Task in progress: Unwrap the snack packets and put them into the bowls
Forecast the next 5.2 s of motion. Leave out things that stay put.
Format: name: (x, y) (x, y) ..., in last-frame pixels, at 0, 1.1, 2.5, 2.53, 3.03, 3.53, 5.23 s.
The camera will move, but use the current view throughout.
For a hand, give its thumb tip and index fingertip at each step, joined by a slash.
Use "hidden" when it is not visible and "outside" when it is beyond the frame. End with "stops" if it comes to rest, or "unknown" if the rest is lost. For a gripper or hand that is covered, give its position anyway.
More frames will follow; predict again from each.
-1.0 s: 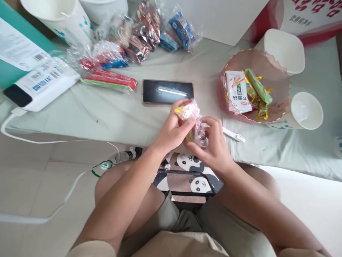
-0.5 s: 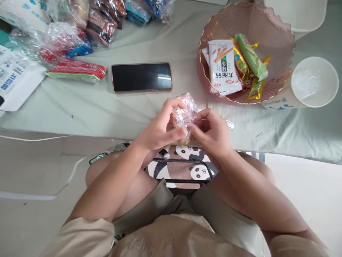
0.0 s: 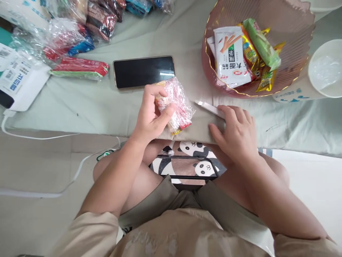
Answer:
red and yellow snack packets: (173, 107) (161, 92) (182, 131) (181, 134) (188, 121) (189, 117) (332, 41)
clear plastic wrap: (176, 105) (164, 88) (177, 147) (177, 147) (188, 125) (192, 127) (132, 106)
white utility knife: (213, 109) (187, 129) hidden hidden hidden (218, 119) (218, 119)
left hand: (172, 107)/(166, 99) (153, 94)/(140, 86) (191, 133)/(182, 93) (194, 138)/(186, 96) (187, 116)/(183, 93) (193, 118)/(180, 114) (106, 74)/(113, 89)
right hand: (214, 121)/(217, 110) (182, 142)/(194, 132) (200, 129)/(199, 116) (201, 127)/(199, 116) (206, 115)/(206, 106) (205, 115)/(206, 123) (245, 87)/outside

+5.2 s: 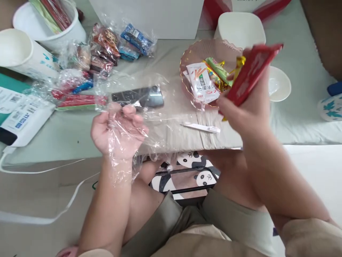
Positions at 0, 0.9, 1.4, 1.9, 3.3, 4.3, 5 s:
red and yellow snack packets: (249, 75) (216, 82) stops
clear plastic wrap: (131, 128) (192, 128) (190, 128) (193, 127) (165, 157) (193, 128) (192, 146)
left hand: (112, 109)/(116, 118) (147, 110)/(150, 119) (150, 115)/(131, 95) (161, 140)/(155, 115) (182, 132)/(168, 131) (178, 138)/(156, 101) (177, 141)/(179, 144)
right hand: (213, 103)/(237, 49) (233, 118)/(225, 126) (242, 120)/(250, 105) unknown

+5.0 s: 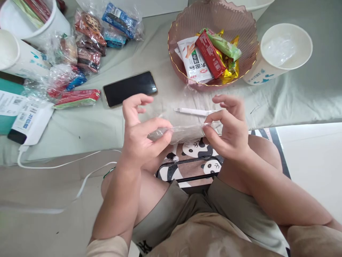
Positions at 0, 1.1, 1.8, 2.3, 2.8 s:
clear plastic wrap: (186, 131) (187, 134) (182, 133) (189, 127) (321, 37)
left hand: (168, 127)/(170, 130) (163, 119)/(168, 126) (174, 127)/(178, 120) (183, 135)/(191, 116) (204, 129)/(203, 136)
right hand: (203, 125)/(204, 127) (213, 124)/(200, 133) (188, 141)/(195, 142) (193, 135)/(196, 118) (329, 37)/outside

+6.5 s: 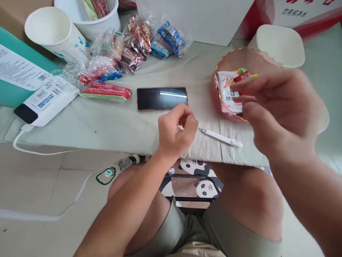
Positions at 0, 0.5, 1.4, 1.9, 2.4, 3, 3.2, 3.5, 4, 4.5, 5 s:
blue and pink snack packets: (172, 37) (180, 61) (201, 120) (211, 138) (209, 140) (207, 128) (205, 129) (207, 130) (191, 115) (197, 118) (195, 113)
clear plastic wrap: (174, 34) (181, 55) (199, 109) (210, 126) (212, 139) (208, 128) (205, 130) (208, 131) (193, 117) (200, 119) (199, 113)
left hand: (196, 117)/(193, 128) (182, 93)/(178, 100) (205, 124)/(198, 100) (216, 119)/(204, 117) (209, 132)/(213, 121) (211, 139)/(210, 139) (213, 138)/(211, 126) (215, 140)/(204, 119) (198, 123)/(186, 106) (207, 126)/(189, 113) (200, 119)/(187, 110)

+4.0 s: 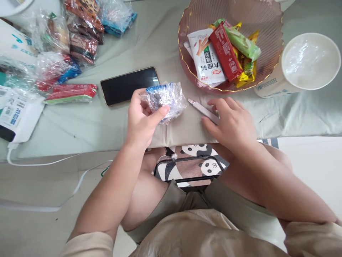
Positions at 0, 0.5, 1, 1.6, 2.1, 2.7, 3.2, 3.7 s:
white utility knife: (206, 113) (194, 118) (189, 120) (196, 116) (204, 115) stops
blue and pink snack packets: (163, 101) (169, 103) (164, 97) (137, 90) (181, 113) (173, 118) (191, 131) (182, 113)
clear plastic wrap: (167, 102) (173, 103) (170, 97) (140, 86) (184, 117) (176, 133) (195, 135) (190, 100)
left hand: (168, 110)/(155, 91) (176, 111)/(159, 99) (163, 105)/(155, 96) (127, 91)/(136, 84) (176, 111)/(174, 103) (166, 99)/(164, 103) (196, 128)/(191, 109) (185, 118)/(175, 89)
right hand: (205, 116)/(207, 110) (192, 129)/(196, 128) (183, 130)/(195, 144) (197, 121)/(202, 126) (192, 132)/(188, 126) (198, 133)/(199, 126) (231, 96)/(224, 105) (200, 122)/(208, 107)

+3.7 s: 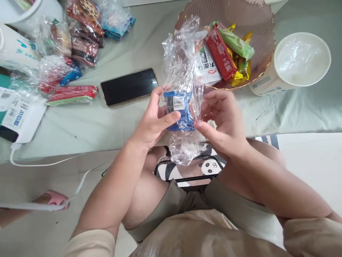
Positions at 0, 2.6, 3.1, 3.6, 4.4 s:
blue and pink snack packets: (180, 111) hidden (201, 52) stops
clear plastic wrap: (185, 96) (143, 86) (107, 147) (170, 129) (193, 112)
left hand: (182, 115)/(172, 89) (100, 56)/(122, 62) (103, 84)/(117, 103) unknown

